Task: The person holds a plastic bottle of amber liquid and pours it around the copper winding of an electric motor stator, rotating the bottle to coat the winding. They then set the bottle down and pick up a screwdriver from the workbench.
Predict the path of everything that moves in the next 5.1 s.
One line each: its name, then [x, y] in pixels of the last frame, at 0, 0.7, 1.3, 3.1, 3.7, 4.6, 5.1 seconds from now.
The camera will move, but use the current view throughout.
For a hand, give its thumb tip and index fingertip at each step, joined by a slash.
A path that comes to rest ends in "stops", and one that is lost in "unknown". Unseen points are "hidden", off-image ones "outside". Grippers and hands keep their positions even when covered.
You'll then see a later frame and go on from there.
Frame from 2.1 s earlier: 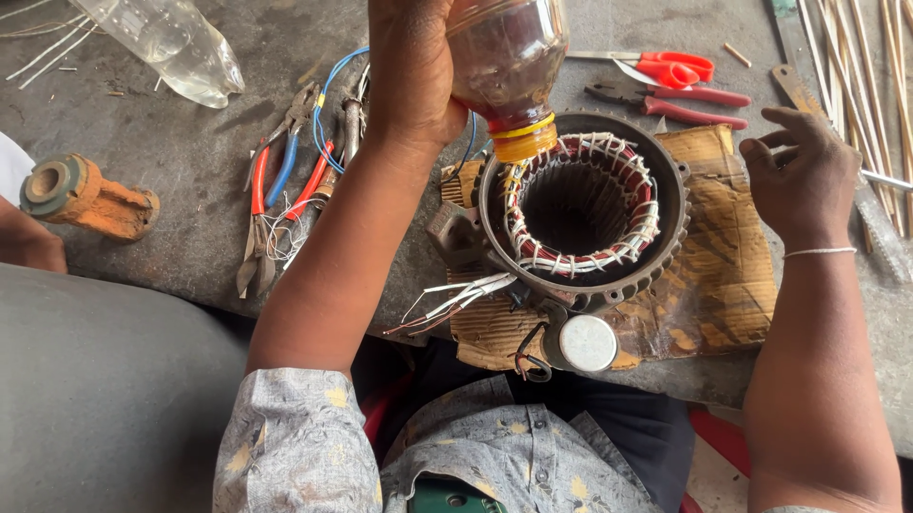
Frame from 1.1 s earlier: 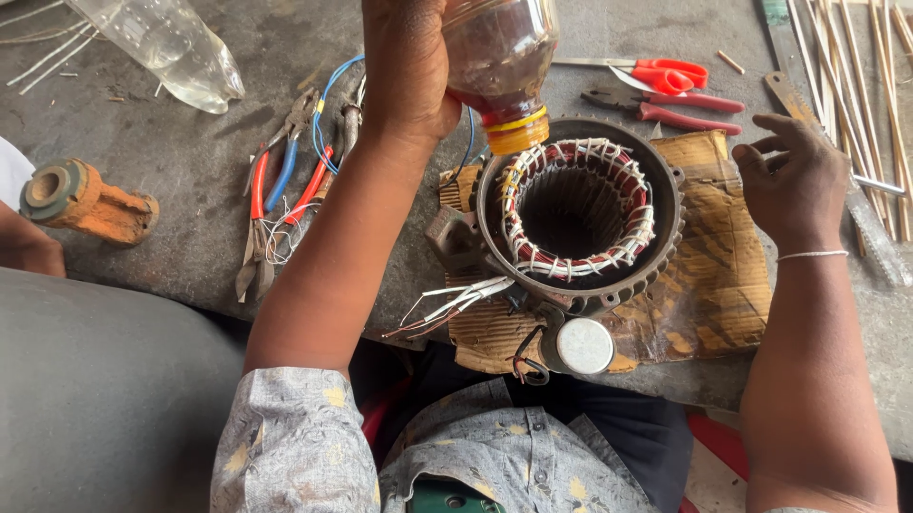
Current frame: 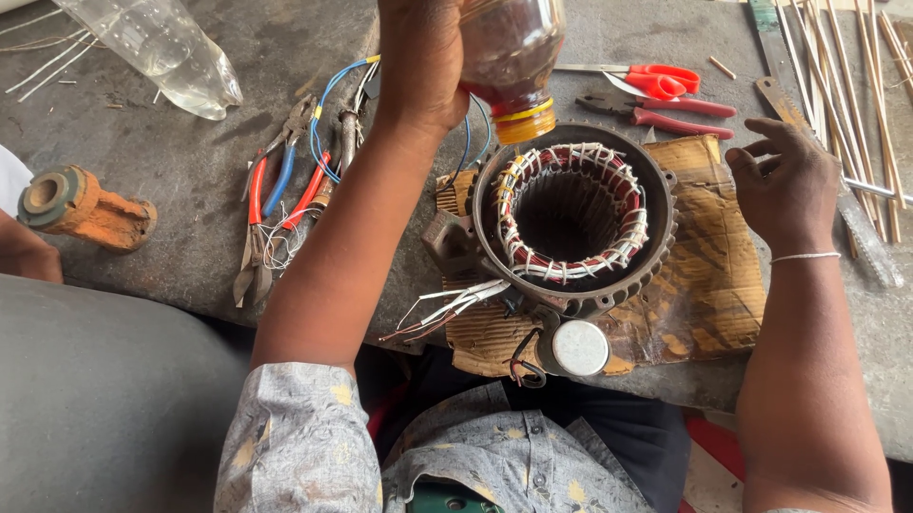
plastic bottle of amber varnish with yellow cap: [509, 43] [514, 40] [518, 49] [535, 34] [542, 36] [527, 45] [540, 38]
left hand: outside outside outside outside outside outside/[484, 14] outside/[498, 10]

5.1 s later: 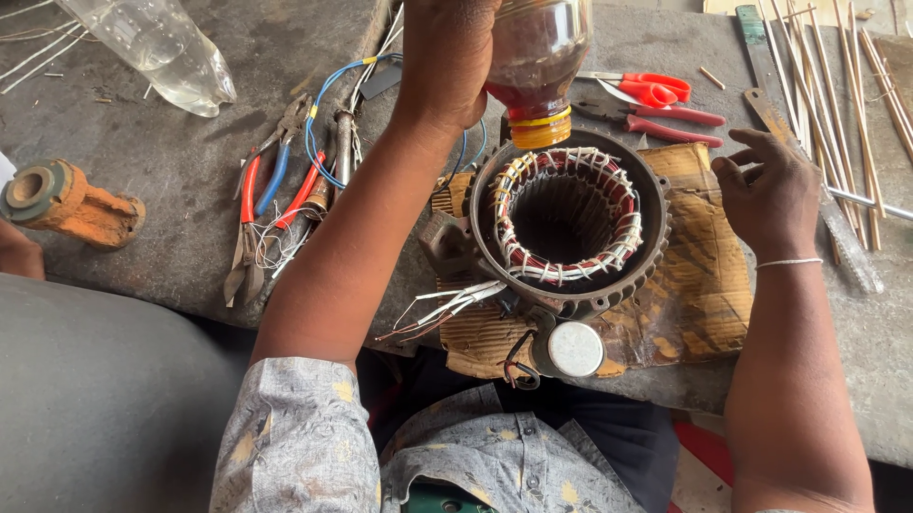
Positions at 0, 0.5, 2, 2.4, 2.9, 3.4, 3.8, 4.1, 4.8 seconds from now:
plastic bottle of amber varnish with yellow cap: [539, 43] [548, 45] [561, 37] [572, 34] [548, 39] [572, 37] [584, 34] [593, 35] [573, 42]
left hand: outside/[498, 14] outside outside outside outside outside outside outside outside/[555, 4]

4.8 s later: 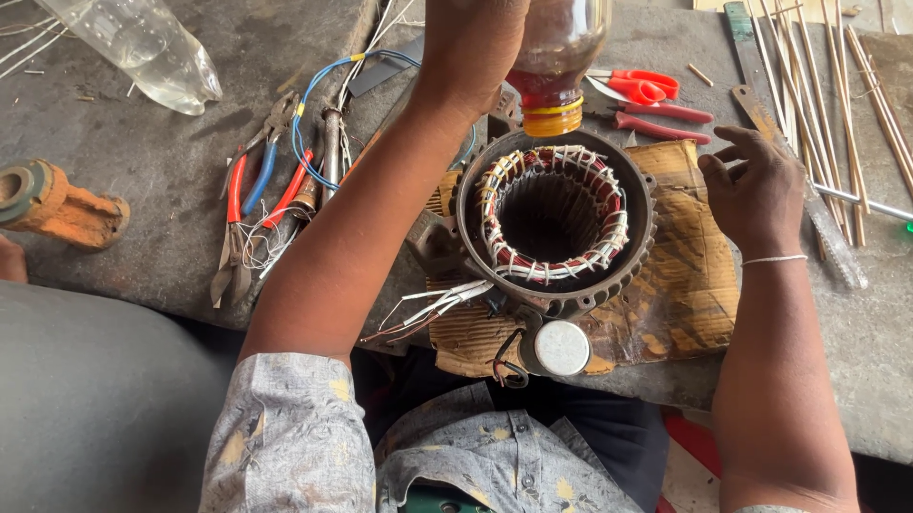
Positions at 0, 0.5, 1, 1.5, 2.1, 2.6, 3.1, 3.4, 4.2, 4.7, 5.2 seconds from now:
plastic bottle of amber varnish with yellow cap: [561, 37] [569, 25] [585, 24] [598, 18] [613, 25] [628, 21] [648, 24] [624, 28] [603, 31] [603, 34] [632, 35]

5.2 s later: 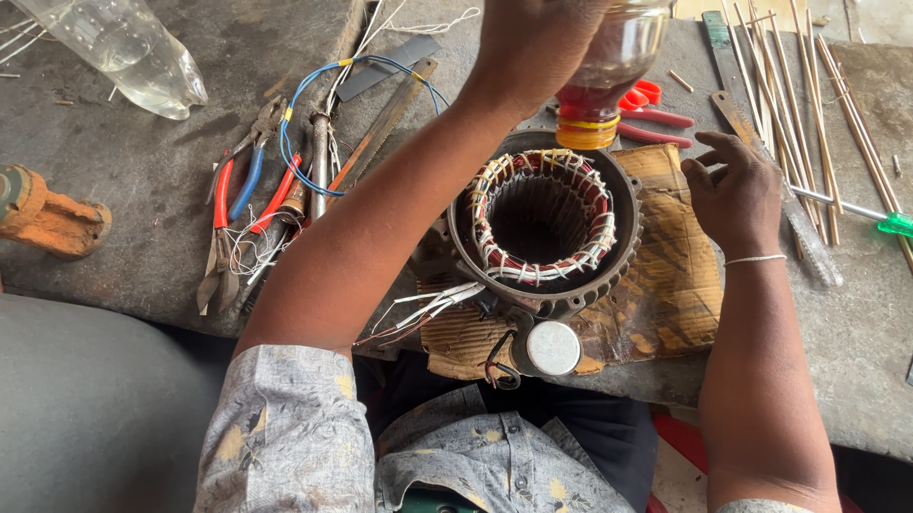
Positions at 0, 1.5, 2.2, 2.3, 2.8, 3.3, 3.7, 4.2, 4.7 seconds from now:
plastic bottle of amber varnish with yellow cap: [619, 43] [655, 41] [622, 41] [621, 39] [623, 44] [653, 52] [666, 60] [651, 60] [642, 60]
left hand: outside/[606, 0] outside outside outside outside [656, 11]/outside [676, 23]/outside [669, 25]/outside [653, 29]/outside

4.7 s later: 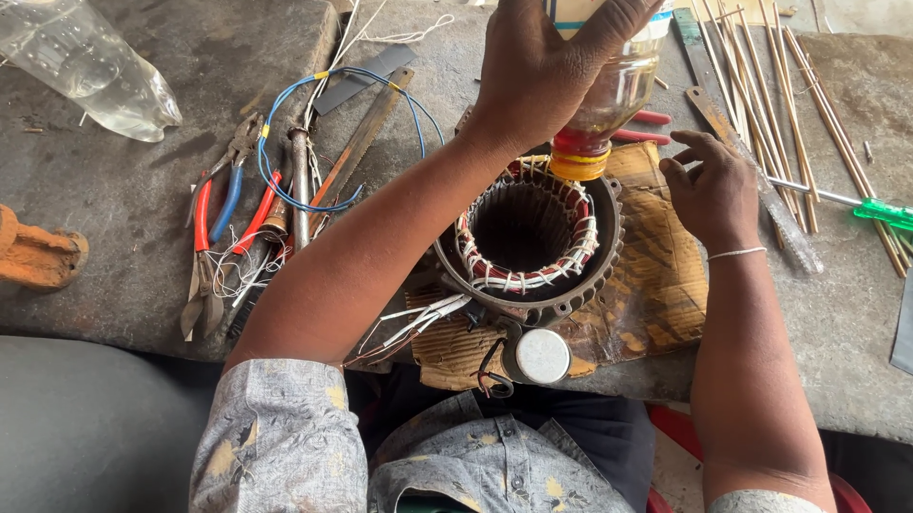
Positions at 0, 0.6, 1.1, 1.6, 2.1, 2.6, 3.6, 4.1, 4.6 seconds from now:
plastic bottle of amber varnish with yellow cap: [613, 63] [633, 69] [650, 73] [649, 67] [664, 67] [660, 86] [673, 84] [682, 83] [669, 67]
left hand: [622, 33]/outside [653, 41]/outside [685, 43]/outside [617, 17]/outside [254, 34]/[265, 28] [370, 54]/[361, 25] [412, 93]/[397, 63] [418, 107]/[402, 72] [422, 110]/[406, 73]
right hand: [663, 166]/[675, 137] [664, 166]/[674, 138] [713, 114]/[732, 34] [644, 70]/[653, 3] [732, 30]/[709, 19] [723, 38]/[709, 6] [728, 39]/outside [741, 39]/[734, 2] [736, 12]/outside

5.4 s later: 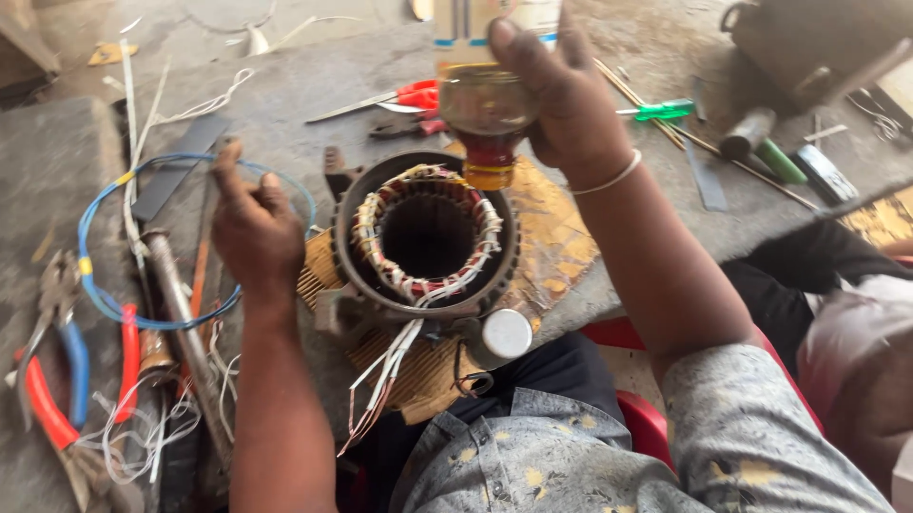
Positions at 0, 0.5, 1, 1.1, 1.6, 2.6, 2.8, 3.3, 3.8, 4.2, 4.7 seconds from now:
plastic bottle of amber varnish with yellow cap: [489, 64] [449, 39] [441, 41] [462, 50] [499, 78] [489, 66] [496, 70] [524, 64] [524, 52] [539, 55] [569, 42]
left hand: [268, 184]/[234, 149] [244, 204]/[231, 208] [253, 192]/[227, 170] [250, 195]/[222, 170] [272, 171]/[232, 139] [275, 168]/[235, 136] [279, 170]/[241, 137] [282, 166]/[242, 134] [283, 165]/[244, 134] [287, 165]/[249, 134] [297, 171]/[259, 137]
right hand: [512, 41]/[504, 7] [451, 75]/outside [442, 95]/[444, 33] [474, 100]/[443, 65] [535, 40]/[520, 8] [513, 38]/outside [519, 48]/[499, 2] [557, 62]/[532, 12] [563, 48]/[543, 4] [587, 63]/[555, 24] [619, 61]/[586, 16]

